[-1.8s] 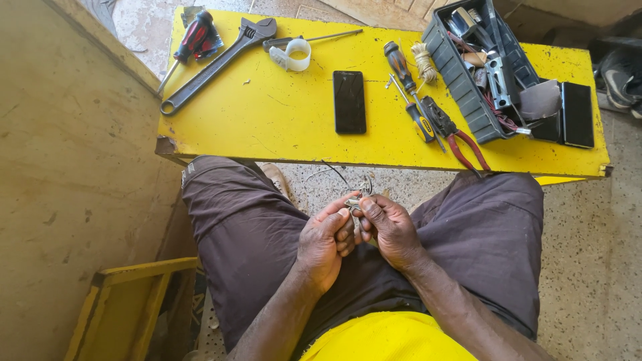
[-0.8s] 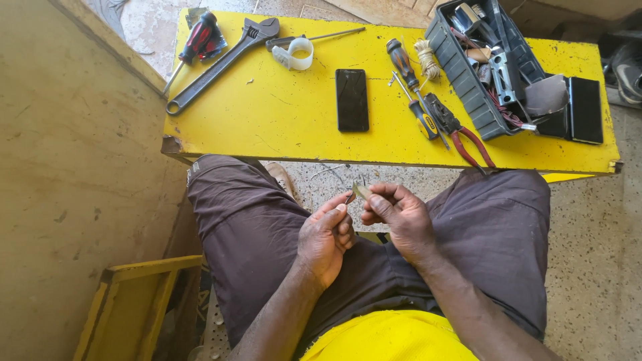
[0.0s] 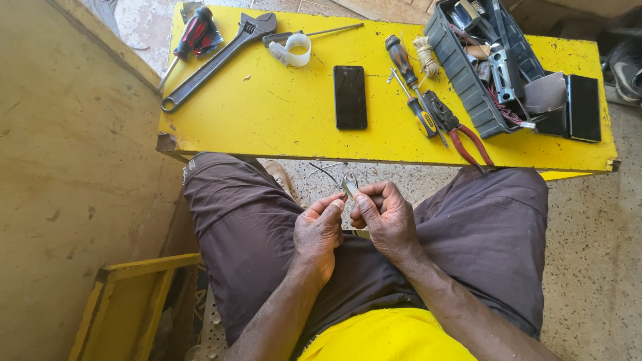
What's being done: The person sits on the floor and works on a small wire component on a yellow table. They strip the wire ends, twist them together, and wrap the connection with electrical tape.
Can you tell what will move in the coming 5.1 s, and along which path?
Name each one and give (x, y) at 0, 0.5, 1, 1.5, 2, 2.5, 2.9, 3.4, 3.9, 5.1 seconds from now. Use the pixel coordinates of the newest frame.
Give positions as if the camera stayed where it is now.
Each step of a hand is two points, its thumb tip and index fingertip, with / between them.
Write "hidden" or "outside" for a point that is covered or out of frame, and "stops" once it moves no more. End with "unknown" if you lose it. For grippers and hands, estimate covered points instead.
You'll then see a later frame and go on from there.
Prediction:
small metal knife blade: (352, 190) (349, 188) (348, 190) (346, 194) (347, 197) (348, 195) (352, 195) (369, 184) (353, 186) (353, 189)
right hand: (358, 195)/(361, 193) (356, 194)/(357, 192) (353, 198)/(354, 195) (352, 203)/(352, 196) (354, 204)/(348, 191) (355, 202)/(347, 187) (361, 200)/(351, 185) (374, 192)/(367, 172) (362, 191)/(360, 186) (358, 196)/(355, 193)

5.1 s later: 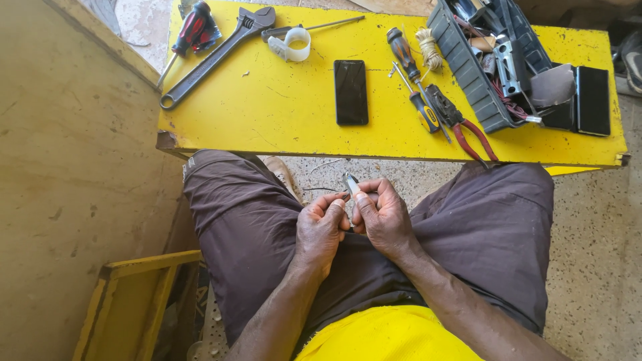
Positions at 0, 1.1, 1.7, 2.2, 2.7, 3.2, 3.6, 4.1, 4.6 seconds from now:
small round component with black wires: (347, 180) (353, 183) (357, 189) (360, 192) (360, 196) (359, 198) (361, 198) (364, 192) (369, 195)
small metal knife blade: (353, 187) (351, 203) (351, 208) (359, 212) (374, 203) (359, 187) (366, 180) (370, 203) (357, 212)
left hand: (341, 203)/(348, 194) (345, 208)/(351, 198) (345, 212)/(359, 202) (352, 214)/(355, 209) (349, 217)/(360, 217) (353, 215)/(359, 217) (358, 218)/(370, 211) (352, 216)/(365, 206) (357, 219)/(370, 204)
right hand: (358, 193)/(356, 191) (362, 204)/(362, 197) (358, 210)/(350, 215) (365, 213)/(362, 221) (376, 199)/(370, 209) (361, 190)/(362, 185) (370, 185)/(373, 182) (377, 206)/(372, 219) (366, 217)/(365, 235)

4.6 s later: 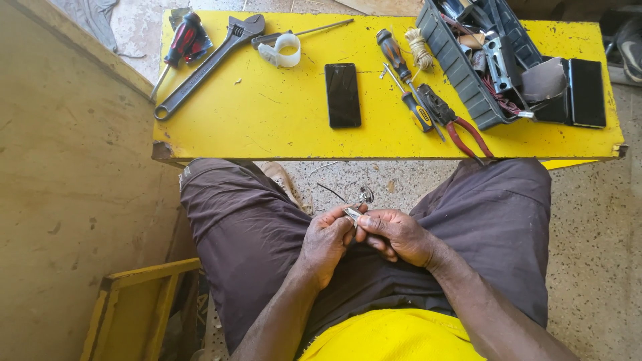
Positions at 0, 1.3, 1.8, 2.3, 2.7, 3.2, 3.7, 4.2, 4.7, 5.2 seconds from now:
small round component with black wires: (364, 196) (361, 193) (359, 193) (358, 192) (330, 184) (313, 180) (305, 189) (308, 189) (316, 179) (325, 178)
small metal knife blade: (353, 214) (353, 212) (352, 210) (384, 188) (386, 194) (377, 216) (377, 212) (375, 209) (371, 209) (378, 209)
left hand: (353, 220)/(366, 205) (350, 218)/(363, 200) (349, 218)/(362, 202) (344, 217)/(358, 200) (350, 216)/(354, 192) (337, 197)/(342, 194) (328, 190)/(340, 198) (321, 191)/(340, 200) (346, 201)/(353, 201) (345, 203)/(356, 210)
right hand: (362, 218)/(361, 236) (363, 213)/(359, 231) (362, 209)/(360, 226) (385, 192)/(377, 181) (370, 194)/(373, 199) (359, 231)/(359, 218) (365, 222)/(363, 225) (365, 220)/(367, 225) (364, 219)/(363, 224) (366, 215)/(360, 213)

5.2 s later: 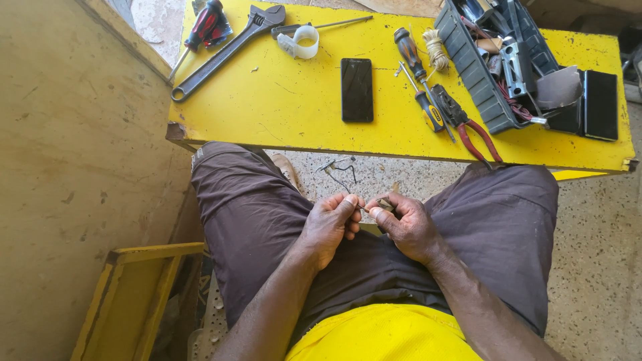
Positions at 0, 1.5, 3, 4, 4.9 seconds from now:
small round component with black wires: (335, 170) (374, 183) (344, 199) (347, 227) (379, 182)
small metal knife blade: (385, 205) (408, 188) (358, 203) (378, 210) (411, 179)
left hand: (354, 197)/(364, 204) (329, 188)/(337, 195) (319, 170)/(325, 173) (260, 156)/(252, 149) (326, 148)/(343, 112)
right hand: (373, 210)/(367, 207) (402, 195)/(395, 198) (344, 213)/(352, 225) (365, 215)/(368, 230) (413, 171)/(401, 185)

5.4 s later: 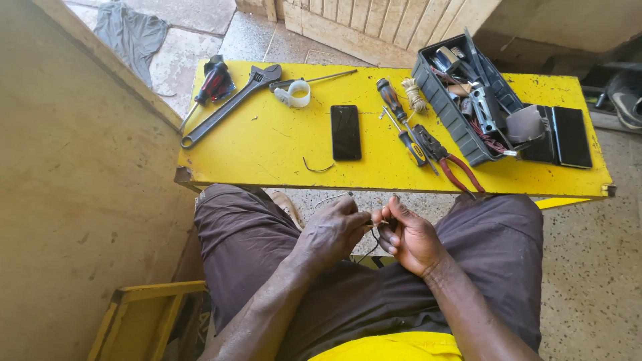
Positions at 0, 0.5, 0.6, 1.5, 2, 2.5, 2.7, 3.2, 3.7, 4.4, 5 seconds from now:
small round component with black wires: (377, 229) (365, 218) (366, 219) (387, 225) (373, 241) (374, 245) (383, 238) (376, 234) (368, 243) (385, 236) (347, 233)
small metal knife blade: (391, 219) (379, 223) (379, 222) (393, 229) (381, 246) (382, 250) (383, 245) (385, 233) (382, 230) (396, 226) (360, 245)
left hand: (365, 225)/(370, 222) (360, 214)/(359, 215) (358, 217)/(357, 218) (345, 200)/(348, 199) (335, 196)/(342, 191) (333, 197)/(329, 202) (337, 202)/(327, 205) (377, 229)/(382, 218) (329, 192)/(346, 213) (350, 207)/(350, 225) (345, 216)/(345, 219)
right hand: (395, 197)/(382, 212) (364, 232)/(359, 223) (362, 228)/(362, 210) (387, 210)/(376, 228) (372, 230)/(373, 243) (370, 233)/(376, 253) (382, 220)/(382, 245) (364, 241)/(376, 242) (359, 253)/(368, 238) (370, 240)/(386, 234) (350, 251)/(355, 239)

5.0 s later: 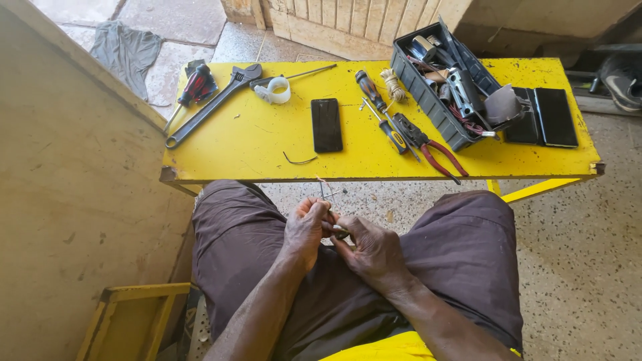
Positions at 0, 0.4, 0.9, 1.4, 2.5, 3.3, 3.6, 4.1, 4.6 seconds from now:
small round component with black wires: (329, 221) (331, 206) (326, 199) (331, 210) (291, 174) (267, 150) (266, 149) (269, 152) (270, 155)
small metal knife blade: (340, 231) (370, 215) (374, 211) (359, 211) (363, 205) (281, 154) stops
left hand: (328, 204)/(328, 208) (330, 204)/(333, 207) (321, 199)/(328, 203) (333, 224)/(339, 205) (303, 179)/(301, 168) (270, 146)/(270, 141) (269, 144)/(265, 140) (268, 147)/(264, 144) (269, 148)/(265, 146)
right hand: (331, 237)/(335, 225) (345, 217)/(355, 199) (356, 218)/(362, 220) (340, 213)/(347, 220) (364, 197)/(352, 197) (286, 154)/(280, 149) (283, 153)/(278, 149) (282, 152)/(277, 154) (278, 155)/(271, 153)

